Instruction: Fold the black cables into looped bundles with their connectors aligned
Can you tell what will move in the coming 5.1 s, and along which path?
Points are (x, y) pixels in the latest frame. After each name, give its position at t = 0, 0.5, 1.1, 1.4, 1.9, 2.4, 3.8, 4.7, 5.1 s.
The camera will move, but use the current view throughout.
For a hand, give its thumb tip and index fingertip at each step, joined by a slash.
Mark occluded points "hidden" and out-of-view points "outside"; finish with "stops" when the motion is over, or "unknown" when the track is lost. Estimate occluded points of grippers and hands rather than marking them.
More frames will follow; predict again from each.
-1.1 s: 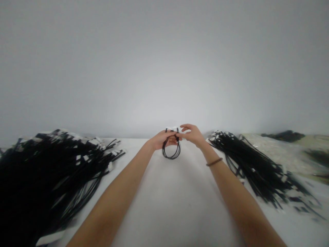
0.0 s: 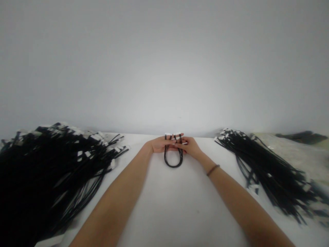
black cable with white connectors: (174, 165) (174, 166) (174, 166) (174, 166) (170, 156) (170, 154) (176, 158) (176, 160) (182, 173)
left hand: (176, 142)/(183, 136) (177, 142)/(183, 136) (176, 143)/(183, 136) (176, 143)/(183, 137) (175, 128)/(176, 132) unknown
right hand: (175, 144)/(176, 144) (175, 144)/(176, 144) (175, 145)/(176, 144) (175, 145)/(176, 144) (178, 140)/(178, 138) (180, 139)/(178, 140) (182, 140)/(180, 136) (181, 140)/(179, 138) (178, 146)/(178, 144)

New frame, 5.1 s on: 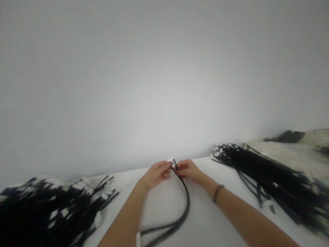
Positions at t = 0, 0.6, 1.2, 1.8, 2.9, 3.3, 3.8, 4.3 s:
black cable with white connectors: (187, 209) (191, 215) (193, 217) (193, 219) (191, 219) (192, 219) (192, 219) (191, 216)
left hand: (169, 165)/(172, 165) (173, 170)/(176, 172) (174, 172)/(176, 173) (174, 172)/(177, 173) (172, 168)/(175, 169) (175, 167)/(176, 167) (177, 171)/(176, 170) (176, 170)/(175, 170)
right hand: (175, 174)/(175, 171) (178, 165)/(177, 170) (179, 168)/(181, 171) (179, 168)/(179, 171) (178, 171)/(177, 170) (179, 169)/(179, 168) (180, 172)/(178, 166) (177, 179)/(173, 165)

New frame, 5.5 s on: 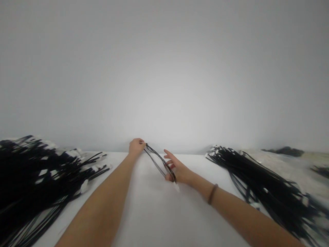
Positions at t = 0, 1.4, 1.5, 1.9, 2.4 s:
black cable with white connectors: (160, 162) (153, 184) (153, 183) (151, 179) (150, 178)
left hand: (145, 143)/(144, 143) (151, 145)/(150, 146) (151, 145)/(150, 145) stops
right hand: (164, 179)/(166, 151) (145, 218)/(138, 184) (145, 216)/(139, 187) (150, 210)/(146, 178) (149, 211)/(147, 174)

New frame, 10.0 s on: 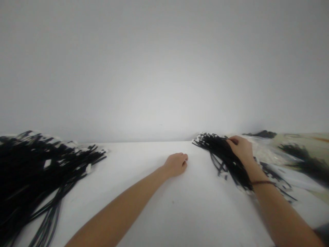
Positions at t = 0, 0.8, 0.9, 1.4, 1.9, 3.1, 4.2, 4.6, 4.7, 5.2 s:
black cable with white connectors: (232, 145) (189, 149) (189, 151) (189, 148) (179, 140) (159, 131) (166, 155) stops
left hand: (185, 162)/(187, 161) (176, 141)/(175, 141) (170, 138)/(171, 140) (165, 138)/(167, 141) (156, 136)/(156, 137) (147, 129)/(148, 129) (158, 144)/(163, 144) stops
right hand: (229, 140)/(228, 140) (202, 160)/(197, 153) (204, 160)/(199, 153) (218, 156)/(214, 155) (204, 145)/(205, 142) (180, 129)/(181, 131) (163, 138)/(161, 137) stops

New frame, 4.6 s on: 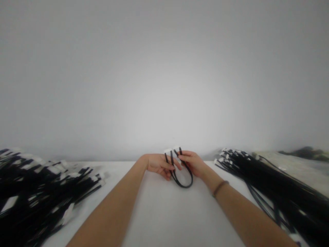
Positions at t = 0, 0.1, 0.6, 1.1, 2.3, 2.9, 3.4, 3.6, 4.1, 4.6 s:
black cable with white connectors: (185, 187) (185, 186) (186, 186) (189, 182) (186, 187) (186, 186) (186, 185) (186, 185) (186, 185) (180, 173)
left hand: (174, 170)/(180, 167) (174, 170)/(179, 167) (174, 170)/(181, 168) (175, 170)/(180, 167) (177, 173)/(180, 171) (178, 170)/(180, 170) (176, 151)/(182, 166) (176, 151)/(182, 166) (176, 151)/(182, 167) (191, 151)/(191, 149)
right hand: (179, 158)/(176, 154) (180, 158)/(176, 154) (179, 157)/(176, 153) (180, 155)/(177, 152) (173, 156)/(174, 161) (175, 156)/(176, 159) (177, 154)/(176, 156) (177, 155)/(176, 156) (177, 155)/(175, 156) (187, 149)/(187, 145)

